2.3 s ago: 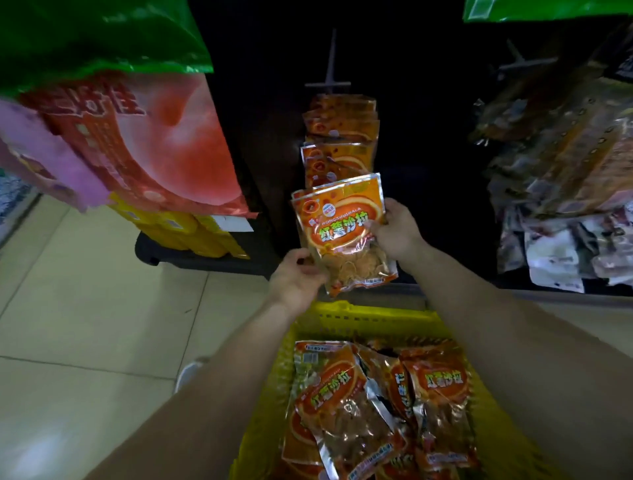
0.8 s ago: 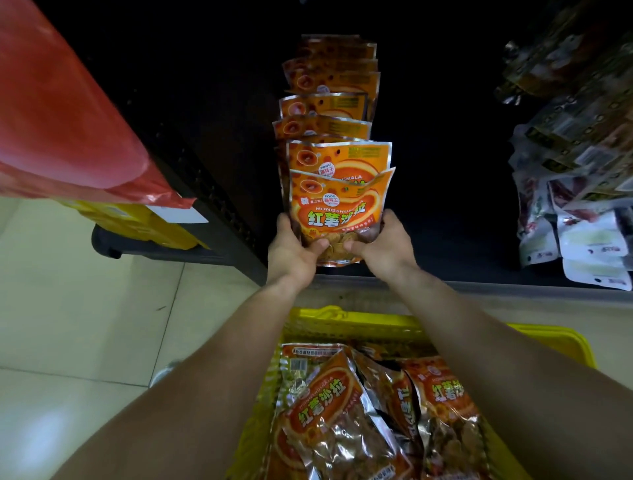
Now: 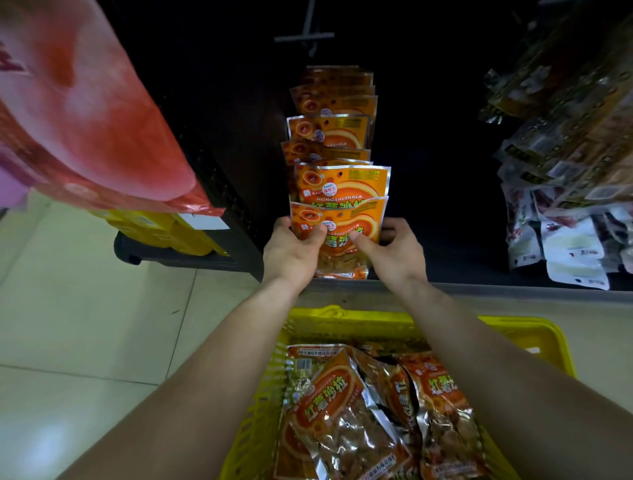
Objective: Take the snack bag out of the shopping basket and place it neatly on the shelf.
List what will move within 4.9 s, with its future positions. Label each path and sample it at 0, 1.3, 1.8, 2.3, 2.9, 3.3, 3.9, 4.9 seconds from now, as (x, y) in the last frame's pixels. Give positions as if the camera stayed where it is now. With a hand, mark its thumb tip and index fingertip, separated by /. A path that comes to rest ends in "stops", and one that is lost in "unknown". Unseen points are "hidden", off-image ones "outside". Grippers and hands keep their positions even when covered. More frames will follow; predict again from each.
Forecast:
orange snack bag: (338, 236) (324, 237) (325, 249) stops
orange snack bag: (394, 396) (394, 396) (394, 396) (394, 396) (383, 407) (389, 428) (381, 414) (333, 382)
left hand: (324, 221)/(307, 223) (328, 270)/(312, 232) (330, 398)/(304, 341) (345, 410)/(322, 368) (368, 406)/(371, 388) (358, 419)/(348, 430) (363, 417)/(364, 419) (310, 375)/(314, 376)
right hand: (351, 232)/(376, 224) (352, 261)/(357, 229) (440, 382)/(444, 344) (424, 400)/(425, 364) (382, 418)/(378, 401) (407, 440)/(403, 424) (378, 404)/(386, 397) (459, 429)/(459, 421)

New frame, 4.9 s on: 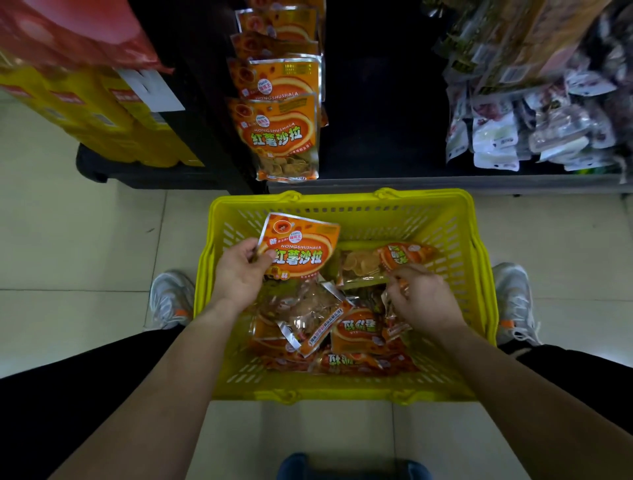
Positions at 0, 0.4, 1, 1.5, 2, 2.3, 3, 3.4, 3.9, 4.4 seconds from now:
orange snack bag: (295, 259) (309, 267) (307, 217) (231, 138) (215, 68) (205, 60) (303, 74) (319, 86) (326, 73) (338, 62)
orange snack bag: (381, 263) (396, 256) (424, 214) (463, 109) (352, 109) (342, 94) (326, 80) (329, 91) (340, 74) (352, 59)
left hand: (274, 250)/(276, 248) (295, 265)/(296, 263) (291, 213)/(290, 217) (182, 109)/(195, 93) (216, 33)/(248, 6) outside (243, 3)/outside (242, 7)/(256, 10) (255, 8)/(256, 3) (262, 31)/(216, 26)
right hand: (392, 279)/(393, 276) (410, 273)/(404, 235) (430, 213)/(426, 160) (583, 43)/outside (414, 26)/(414, 28) (401, 19)/(405, 23) outside outside (391, 23)/(406, 36) (406, 13)/(424, 17)

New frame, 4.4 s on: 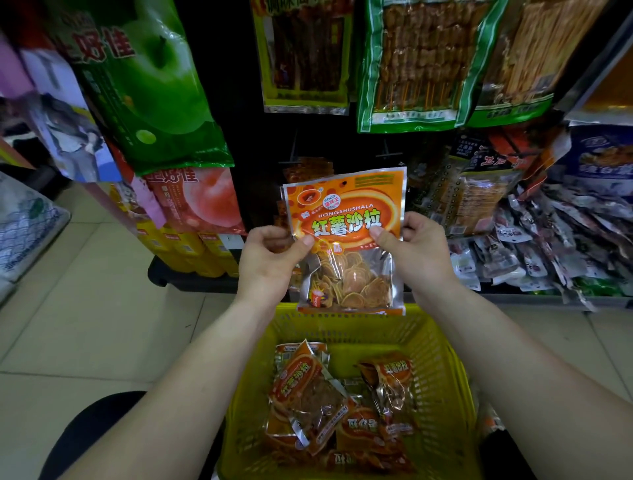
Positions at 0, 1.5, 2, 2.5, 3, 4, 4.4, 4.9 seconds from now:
orange snack bag: (341, 242) (375, 224) (371, 225) (361, 212) (370, 207) (391, 262) (371, 245) (373, 205)
orange snack bag: (348, 241) (378, 226) (373, 226) (356, 210) (368, 208) (384, 256) (371, 247) (381, 219)
left hand: (306, 234)/(284, 230) (315, 274)/(312, 264) (307, 268)/(307, 262) (347, 266)/(338, 276) (340, 279)/(332, 271) (364, 280)/(348, 264) (350, 254)/(336, 247) (332, 227)/(327, 219)
right hand: (372, 228)/(380, 229) (403, 215)/(413, 228) (397, 217)/(401, 222) (376, 208)/(385, 219) (391, 205)/(395, 211) (414, 234)/(412, 249) (372, 265)/(396, 232) (379, 235)/(391, 219)

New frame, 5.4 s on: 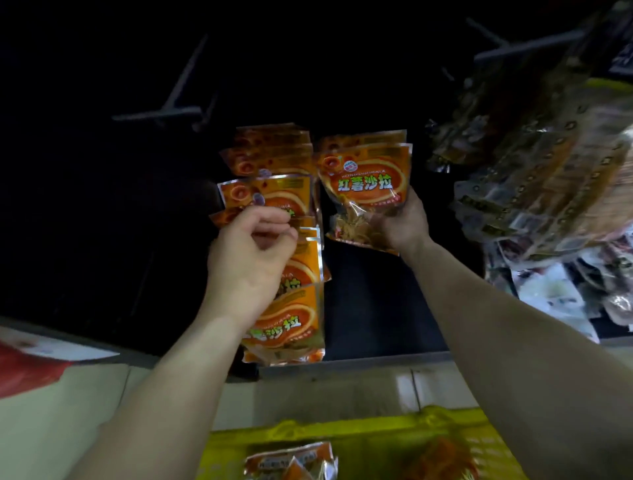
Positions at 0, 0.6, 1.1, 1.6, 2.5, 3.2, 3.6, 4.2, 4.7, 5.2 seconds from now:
orange snack bag: (362, 183) (381, 146) (372, 125) stops
orange snack bag: (366, 196) (362, 193) (358, 183) (363, 204) stops
orange snack bag: (445, 462) (445, 462) (445, 462) (445, 462) outside outside outside outside (297, 456) (270, 456)
left hand: (294, 231)/(291, 216) (291, 224)/(288, 209) (297, 221)/(294, 205) (301, 325)/(296, 303) outside outside/(333, 467) outside outside outside unknown
right hand: (362, 216)/(383, 189) (368, 210)/(391, 202) (370, 204)/(397, 182) (410, 298)/(416, 258) outside outside outside outside/(395, 467) outside unknown

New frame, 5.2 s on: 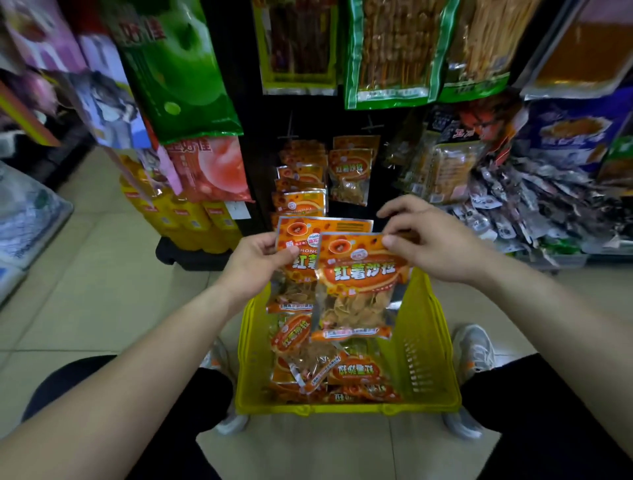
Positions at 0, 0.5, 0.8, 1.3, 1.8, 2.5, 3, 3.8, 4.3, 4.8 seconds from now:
orange snack bag: (302, 259) (300, 224) (294, 223) (327, 240) (321, 241) (349, 240) (360, 229) (355, 182) (353, 186) (351, 194)
orange snack bag: (358, 285) (348, 251) (334, 242) (330, 240) (322, 241) (350, 239) (361, 228) (355, 183) (353, 187) (351, 195)
left hand: (298, 247)/(302, 245) (295, 207)/(313, 216) (314, 221)/(307, 213) (294, 209)/(306, 209) (288, 206)/(299, 207) (319, 204)/(321, 210) (334, 198)/(335, 204) (341, 212)/(342, 203) (362, 211)/(347, 194) (357, 212)/(346, 192)
right hand: (383, 241)/(383, 247) (362, 198)/(362, 199) (352, 191)/(354, 192) (360, 189)/(366, 187) (353, 204)/(353, 218) (381, 205)/(384, 221) (381, 201)/(386, 202) (368, 166)/(369, 163) (362, 169)/(365, 166) (365, 185)/(362, 178)

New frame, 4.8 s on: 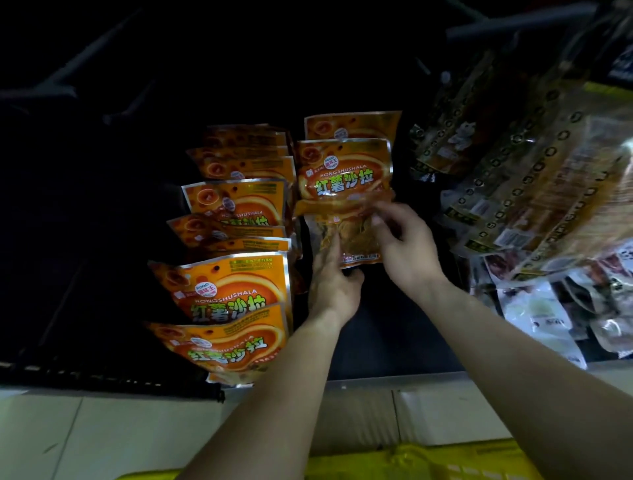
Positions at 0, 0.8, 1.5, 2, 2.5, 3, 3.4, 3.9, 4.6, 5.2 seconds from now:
orange snack bag: (344, 230) (345, 205) (348, 222) (348, 222) (348, 222) (348, 222) (348, 222) (348, 222) (348, 222) hidden
orange snack bag: (345, 233) (346, 209) (350, 244) stops
orange snack bag: outside outside outside outside outside outside (278, 477) (275, 468) outside (240, 439)
left hand: (357, 268)/(334, 227) (360, 272)/(336, 230) outside/(292, 407) outside outside outside outside outside outside unknown
right hand: (375, 219)/(367, 204) (353, 227)/(348, 179) (467, 453)/(454, 341) outside outside outside outside outside outside unknown

